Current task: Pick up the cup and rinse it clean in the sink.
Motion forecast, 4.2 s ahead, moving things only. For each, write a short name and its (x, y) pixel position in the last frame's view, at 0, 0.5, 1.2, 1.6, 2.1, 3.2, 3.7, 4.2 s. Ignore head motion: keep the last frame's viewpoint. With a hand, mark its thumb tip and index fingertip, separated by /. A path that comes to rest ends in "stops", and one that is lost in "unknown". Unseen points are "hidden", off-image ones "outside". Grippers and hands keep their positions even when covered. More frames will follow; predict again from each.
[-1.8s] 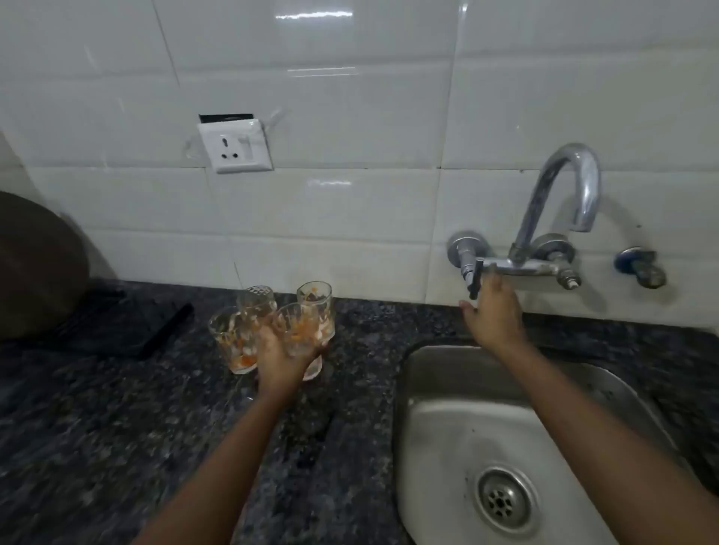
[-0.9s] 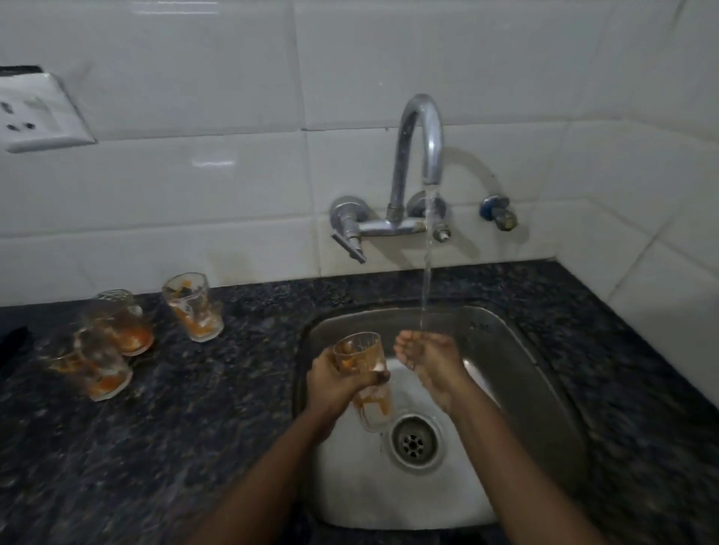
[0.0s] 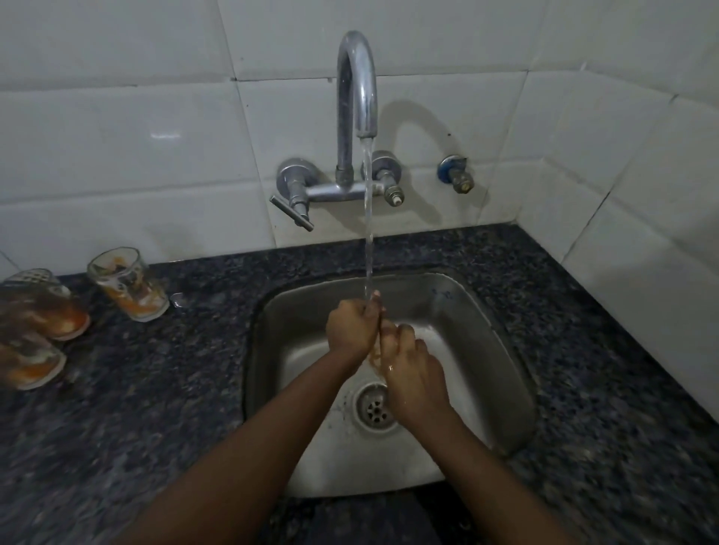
ribbed clear drinking glass: (376, 343) (365, 337) (380, 319) (366, 310) (378, 309) (367, 306) (371, 304) (372, 328)
left hand: (374, 288)/(381, 318) (363, 280)/(366, 311) (347, 280)/(351, 292) (343, 317)/(372, 303) (359, 339)/(387, 311) (358, 354)/(377, 319) (382, 351)/(400, 327) (358, 251)/(361, 290)
right hand: (387, 383)/(383, 316) (348, 376)/(369, 326) (363, 352)/(374, 304) (374, 322)/(362, 284) (386, 332)/(372, 286) (369, 328)/(359, 281) (368, 347)/(365, 285) (348, 361)/(365, 277)

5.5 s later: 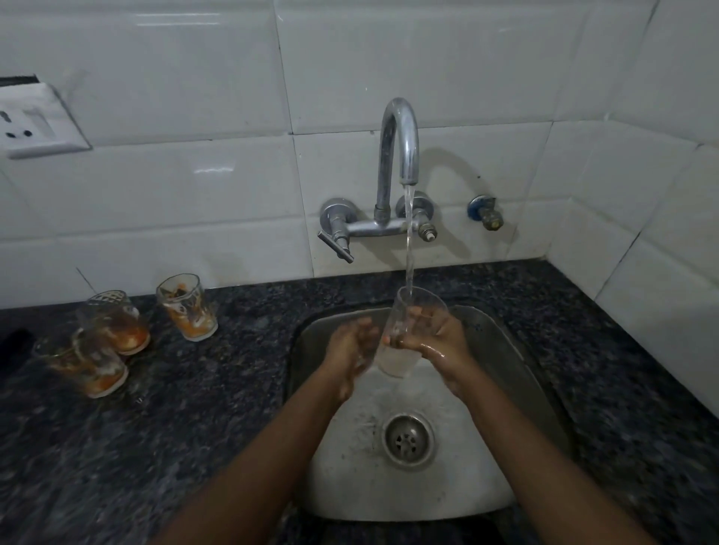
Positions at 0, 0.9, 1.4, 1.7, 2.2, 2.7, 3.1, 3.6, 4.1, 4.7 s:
ribbed clear drinking glass: (407, 331) (330, 352) (392, 352) (382, 344) (400, 330) (400, 337) (394, 335) (342, 376) (412, 330) (420, 308)
left hand: (366, 320)/(379, 326) (299, 337)/(282, 352) (357, 349)/(391, 371) (410, 396)/(372, 341) (416, 358)/(390, 312) (408, 378)/(403, 321) (382, 369)/(376, 309) (351, 360)/(354, 374) (384, 315)/(403, 324) (401, 275)/(411, 293)
right hand: (387, 344)/(398, 319) (378, 339)/(370, 340) (398, 332)/(406, 342) (387, 293)/(389, 322) (402, 277)/(404, 301) (388, 315)/(409, 292) (414, 320)/(401, 315) (385, 317)/(376, 323) (391, 331)/(393, 332) (409, 342)/(417, 277)

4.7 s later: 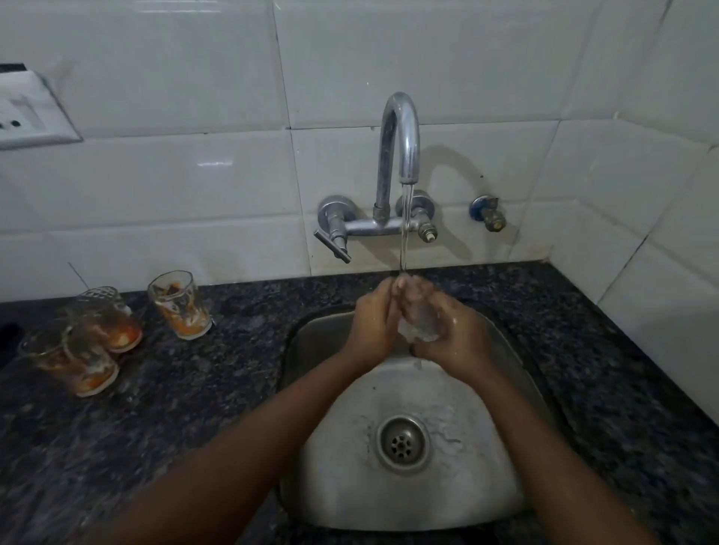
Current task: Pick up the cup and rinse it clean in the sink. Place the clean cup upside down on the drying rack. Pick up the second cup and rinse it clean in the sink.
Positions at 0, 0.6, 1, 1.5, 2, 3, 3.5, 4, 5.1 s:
ribbed clear drinking glass: (418, 311) (416, 315) (412, 289) (392, 304) (397, 322) (177, 334) outside outside outside
left hand: (399, 278)/(409, 296) (402, 278)/(408, 265) (379, 265)/(389, 276) (333, 237)/(317, 223) (344, 308)/(358, 247) (97, 422)/(84, 400) outside outside outside
right hand: (406, 347)/(416, 280) (426, 355)/(413, 299) (396, 327)/(414, 269) (392, 276)/(380, 294) (387, 295)/(366, 326) (148, 355)/(187, 303) outside outside (1, 384)/(19, 340)

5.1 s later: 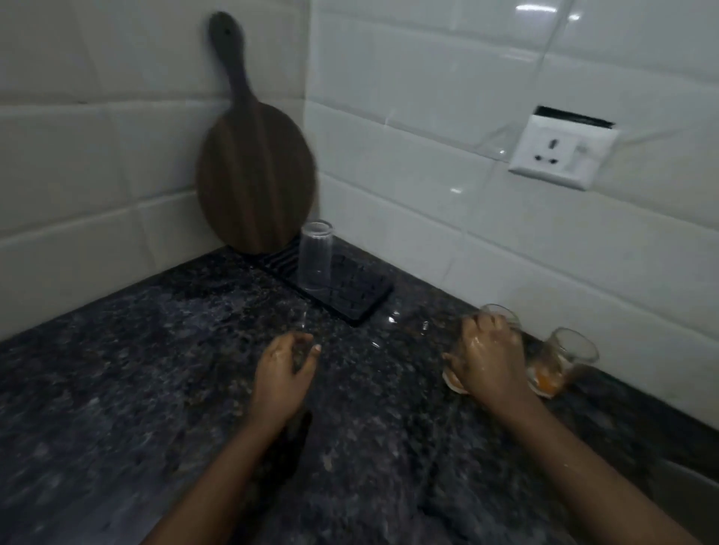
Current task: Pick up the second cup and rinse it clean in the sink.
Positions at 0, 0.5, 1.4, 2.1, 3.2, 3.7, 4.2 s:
clear drinking glass: (461, 365) (505, 424) (709, 543) outside outside outside outside
left hand: (316, 346)/(310, 339) (538, 489)/(501, 398) outside outside outside outside outside
right hand: (444, 355)/(465, 327) (553, 439)/(549, 424) outside outside outside outside outside

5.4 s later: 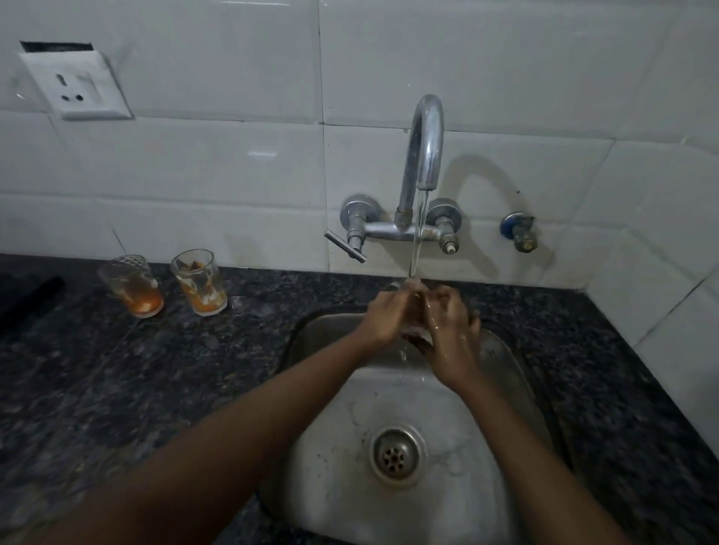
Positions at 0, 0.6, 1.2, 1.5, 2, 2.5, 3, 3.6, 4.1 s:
clear drinking glass: (417, 312) (422, 335) (402, 335) (411, 338) (403, 335) (405, 338) (395, 326) (336, 347) (386, 334)
left hand: (414, 284)/(432, 307) (414, 274)/(413, 309) (403, 268)/(400, 303) (407, 264)/(413, 300) (423, 278)/(407, 313) (371, 272)/(401, 284) (365, 312)/(378, 323) (305, 341)/(312, 352) (367, 311)/(377, 319)
right hand: (411, 335)/(421, 283) (403, 348)/(408, 307) (391, 368)/(411, 313) (384, 352)/(396, 330) (380, 363)/(406, 328) (383, 356)/(394, 315) (440, 289)/(407, 300) (372, 312)/(359, 318) (403, 302)/(393, 322)

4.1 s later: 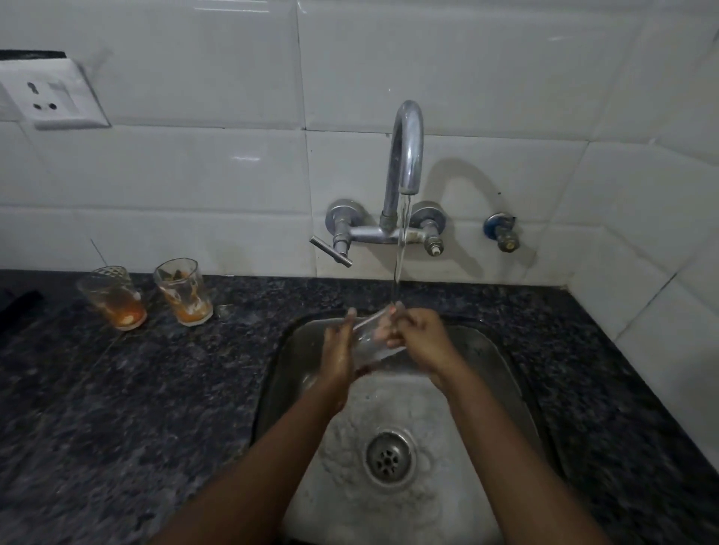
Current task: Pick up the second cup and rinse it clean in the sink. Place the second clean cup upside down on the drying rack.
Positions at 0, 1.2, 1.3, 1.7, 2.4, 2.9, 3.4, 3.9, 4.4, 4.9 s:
clear drinking glass: (374, 337) (372, 340) (367, 344) (373, 324) (370, 340) (390, 339) (378, 321) (344, 357) (353, 426) (347, 380)
left hand: (355, 316)/(365, 322) (362, 299)/(374, 305) (356, 305)/(365, 305) (355, 299)/(382, 316) (353, 311)/(373, 341) (337, 243)/(320, 261) (354, 282)/(340, 292) (332, 322)/(309, 336) (366, 398)/(327, 369) (370, 356)/(330, 293)
right hand: (390, 305)/(380, 325) (362, 333)/(344, 328) (358, 338)/(342, 329) (367, 320)/(363, 316) (373, 307)/(358, 322) (364, 339)/(384, 302) (370, 308)/(389, 282) (353, 366)/(357, 367) (339, 337)/(335, 361) (333, 417)/(326, 364)

